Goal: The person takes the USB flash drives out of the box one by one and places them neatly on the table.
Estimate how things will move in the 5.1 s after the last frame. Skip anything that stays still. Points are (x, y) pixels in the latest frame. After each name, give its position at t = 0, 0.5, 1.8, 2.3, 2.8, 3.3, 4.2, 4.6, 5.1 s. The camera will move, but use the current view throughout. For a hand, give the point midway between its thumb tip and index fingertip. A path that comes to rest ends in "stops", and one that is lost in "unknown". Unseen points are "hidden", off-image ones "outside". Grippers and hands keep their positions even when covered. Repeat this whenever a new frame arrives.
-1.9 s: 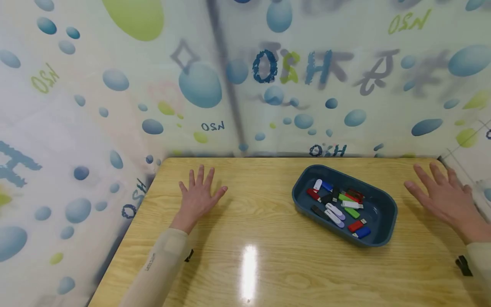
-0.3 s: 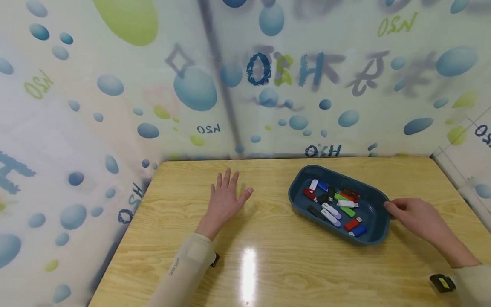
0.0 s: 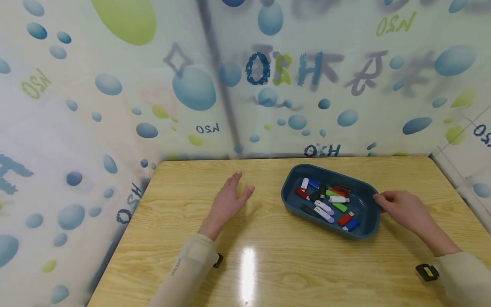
dark blue plastic box: (331, 201) (314, 195) (300, 188) (296, 188) stops
red USB flash drive: (345, 219) (345, 219) (345, 219) (345, 219) (345, 219) (332, 201) (317, 181) (336, 175) (353, 179)
left hand: (243, 180) (254, 183) (254, 184) (253, 185) stops
right hand: (371, 201) (350, 190) (329, 175) (324, 167) (313, 195) (309, 197) (314, 186) (329, 180) (348, 183)

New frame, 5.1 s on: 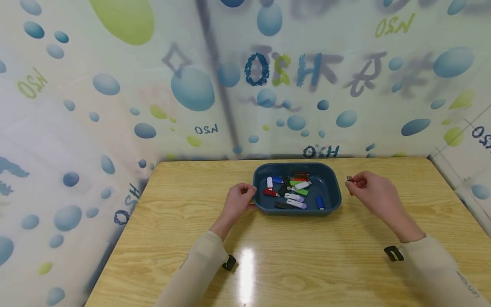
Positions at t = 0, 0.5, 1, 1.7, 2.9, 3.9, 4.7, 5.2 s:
red USB flash drive: (352, 180) (354, 197) (354, 199) (355, 200) (357, 204) stops
blue USB flash drive: (320, 202) (320, 202) (320, 202) (320, 202) (320, 202) (320, 202) (312, 201) (308, 200)
right hand: (347, 184) (351, 203) (353, 206) (352, 207) (339, 180) (308, 197) (309, 201) (304, 201)

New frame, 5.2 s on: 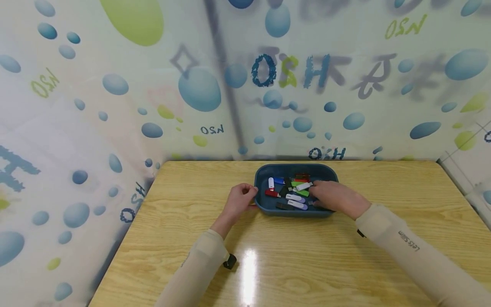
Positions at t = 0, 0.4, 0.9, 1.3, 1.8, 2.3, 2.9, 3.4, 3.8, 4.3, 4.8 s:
blue USB flash drive: (314, 202) (312, 201) (314, 198) (321, 188) (367, 186) (378, 202) (376, 202) (376, 203) (376, 211) stops
right hand: (310, 203) (309, 204) (308, 201) (315, 190) (363, 191) (376, 208) (372, 209) (373, 212) (374, 210) (356, 182) (309, 183)

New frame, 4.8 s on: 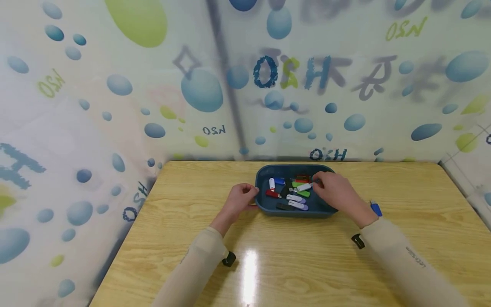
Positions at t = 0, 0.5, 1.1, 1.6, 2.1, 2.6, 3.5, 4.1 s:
white USB flash drive: (305, 187) (303, 187) (300, 190) (305, 188) (311, 186) (316, 182) (361, 179) (385, 193)
right hand: (309, 184) (298, 185) (298, 189) (303, 188) (307, 185) (312, 184) (357, 183) (384, 196)

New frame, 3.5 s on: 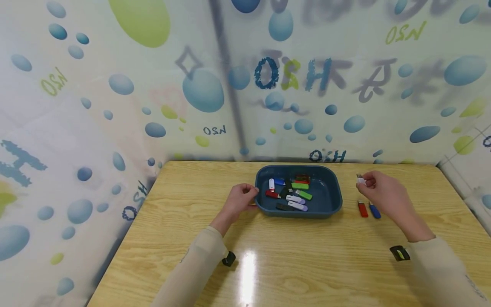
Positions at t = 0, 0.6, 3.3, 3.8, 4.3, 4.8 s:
white USB flash drive: (361, 180) (384, 194) (388, 211) stops
left hand: (253, 191) (254, 191) (254, 191) (255, 184) (257, 179) (257, 179)
right hand: (356, 184) (382, 197) (385, 198) (336, 184) (298, 194) (300, 195)

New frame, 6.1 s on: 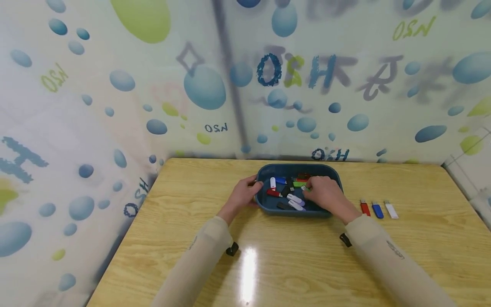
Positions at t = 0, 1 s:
green USB flash drive: (306, 188) (342, 178)
right hand: (304, 194) (337, 182)

